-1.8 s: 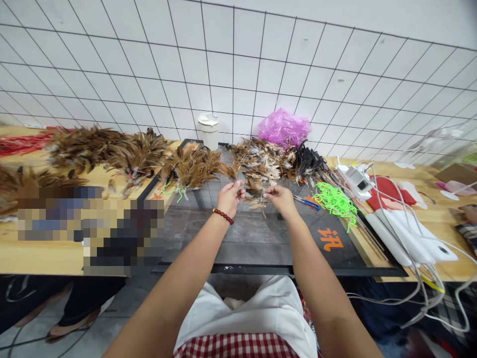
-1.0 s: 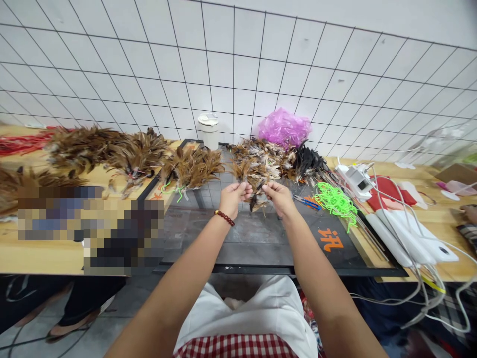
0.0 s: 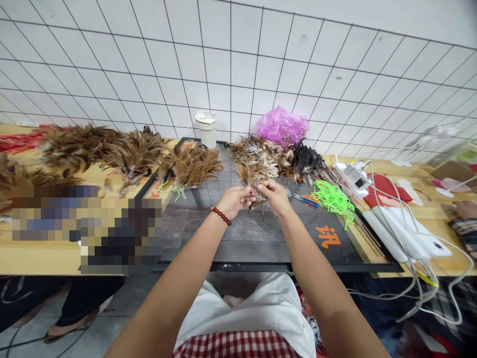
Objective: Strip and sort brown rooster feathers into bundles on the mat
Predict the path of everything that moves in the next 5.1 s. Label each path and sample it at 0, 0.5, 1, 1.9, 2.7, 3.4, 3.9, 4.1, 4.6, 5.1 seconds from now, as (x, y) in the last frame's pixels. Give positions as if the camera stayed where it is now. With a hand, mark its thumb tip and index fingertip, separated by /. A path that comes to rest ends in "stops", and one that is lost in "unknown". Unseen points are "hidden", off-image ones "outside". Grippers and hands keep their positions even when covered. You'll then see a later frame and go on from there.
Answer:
small bunch of brown feathers: (250, 180) (254, 183) (250, 183) (229, 169) (251, 182) (242, 174) (229, 172) (230, 172) (237, 174) (251, 182)
left hand: (254, 188)/(254, 191) (259, 195)/(258, 199) (254, 188)/(254, 191) (237, 176)/(237, 180) (257, 191)/(255, 196) (249, 182)/(248, 187) (238, 177)/(238, 182) (240, 178)/(240, 183) (245, 180)/(245, 184) (253, 189)/(253, 192)
right hand: (259, 186)/(261, 190) (255, 187)/(258, 190) (252, 195)/(257, 175) (258, 196)/(249, 194) (255, 188)/(257, 187) (268, 188)/(267, 187) (263, 195)/(259, 192) (258, 199)/(255, 200) (259, 194)/(262, 194) (260, 187)/(263, 191)

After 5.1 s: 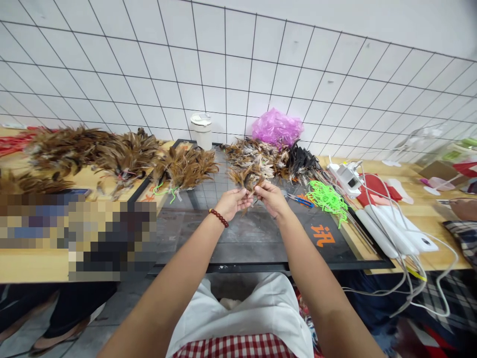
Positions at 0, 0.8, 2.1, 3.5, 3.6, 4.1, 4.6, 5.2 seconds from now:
small bunch of brown feathers: (247, 183) (231, 173) (246, 183) (237, 178) (241, 179) (244, 182) (245, 181) (239, 177)
left hand: (248, 189)/(249, 193) (239, 180)/(239, 184) (251, 191)/(250, 196) (244, 185)/(245, 189) (249, 188)/(249, 193) (251, 190)/(251, 194) (252, 192)/(250, 197) (246, 186)/(246, 190)
right hand: (255, 188)/(259, 192) (256, 191)/(255, 190) (253, 188)/(257, 191) (253, 189)/(254, 193) (251, 190)/(253, 194) (251, 191)/(247, 191) (251, 189)/(251, 190) (264, 189)/(261, 188)

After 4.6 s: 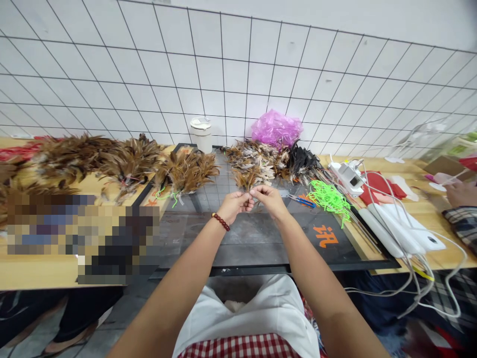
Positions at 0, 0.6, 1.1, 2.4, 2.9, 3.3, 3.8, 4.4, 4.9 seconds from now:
small bunch of brown feathers: (246, 184) (240, 180) (231, 177) (229, 178) (230, 178) (241, 181) (245, 183) (249, 185) (249, 185)
left hand: (252, 195)/(251, 199) (246, 189)/(247, 193) (238, 186)/(238, 188) (237, 185)/(237, 188) (237, 186)/(237, 189) (247, 190)/(248, 193) (251, 192)/(251, 196) stops
right hand: (252, 191)/(252, 193) (265, 191)/(262, 190) (267, 198)/(264, 199) (277, 206)/(267, 197) (268, 202)/(266, 203) (257, 190)/(257, 191) (251, 190)/(250, 192) (256, 190)/(260, 192) (250, 192)/(253, 194)

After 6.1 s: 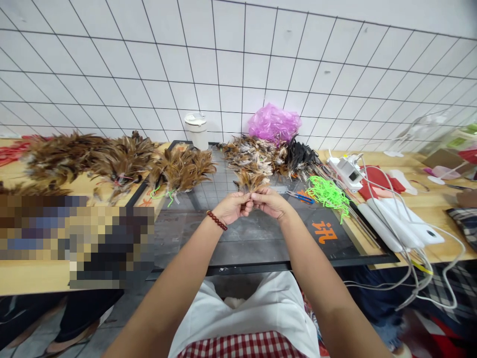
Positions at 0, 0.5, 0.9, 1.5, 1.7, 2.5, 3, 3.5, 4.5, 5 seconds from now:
small bunch of brown feathers: (251, 185) (253, 185) (247, 184) (249, 186) (250, 190) (242, 195) (243, 198) (245, 203) (247, 197) (248, 195)
left hand: (254, 195)/(251, 201) (251, 191)/(257, 201) (249, 195)/(248, 200) (250, 189)/(249, 193) (242, 180)/(241, 173) (251, 186)/(250, 194) (253, 186)/(250, 196) (258, 193)/(253, 200) unknown
right hand: (251, 197)/(250, 198) (252, 193)/(254, 195) (260, 181)/(259, 179) (254, 190)/(251, 194) (248, 187)/(249, 197) (258, 184)/(251, 174) (257, 186)/(246, 177) (253, 190)/(249, 191) (257, 180)/(250, 179) (251, 184)/(251, 189)

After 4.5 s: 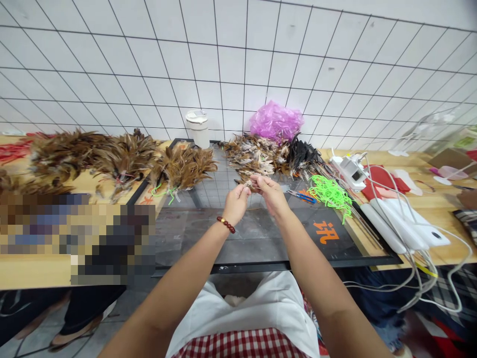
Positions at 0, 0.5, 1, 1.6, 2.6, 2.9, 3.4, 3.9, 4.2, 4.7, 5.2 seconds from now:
blue-handled thread snips: (303, 196) (303, 196) (303, 196) (298, 193) (254, 188) (254, 188) (257, 189) stops
right hand: (258, 178)/(251, 178) (252, 183)/(252, 187) (249, 186)/(248, 191) (298, 193)/(300, 192) (259, 193)/(253, 187) (258, 193)/(252, 188) (263, 192)/(258, 190) (261, 193)/(254, 192) (260, 193)/(254, 194) (262, 192)/(256, 191) (260, 193)/(254, 196)

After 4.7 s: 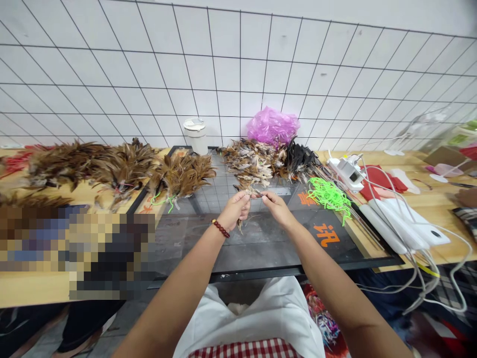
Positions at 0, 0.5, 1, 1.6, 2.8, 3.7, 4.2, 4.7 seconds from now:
small bunch of brown feathers: (242, 208) (244, 209) (243, 204) (244, 208) (251, 211) (250, 203) (254, 203) (255, 212)
blue-handled thread snips: (259, 195) (258, 198) (296, 193) (305, 199) stops
left hand: (252, 194)/(254, 198) (256, 198)/(257, 203) (250, 193)/(251, 198) (253, 196)/(253, 201) (262, 201)/(260, 209) (255, 201)/(256, 206) (256, 206)/(261, 204) (264, 200)/(266, 203)
right hand: (262, 197)/(256, 196) (260, 199)/(254, 201) (288, 191)/(288, 189) (272, 194)/(267, 190) (261, 194)/(257, 197) (260, 201)/(252, 189) (259, 201)/(256, 195) (261, 200)/(262, 204)

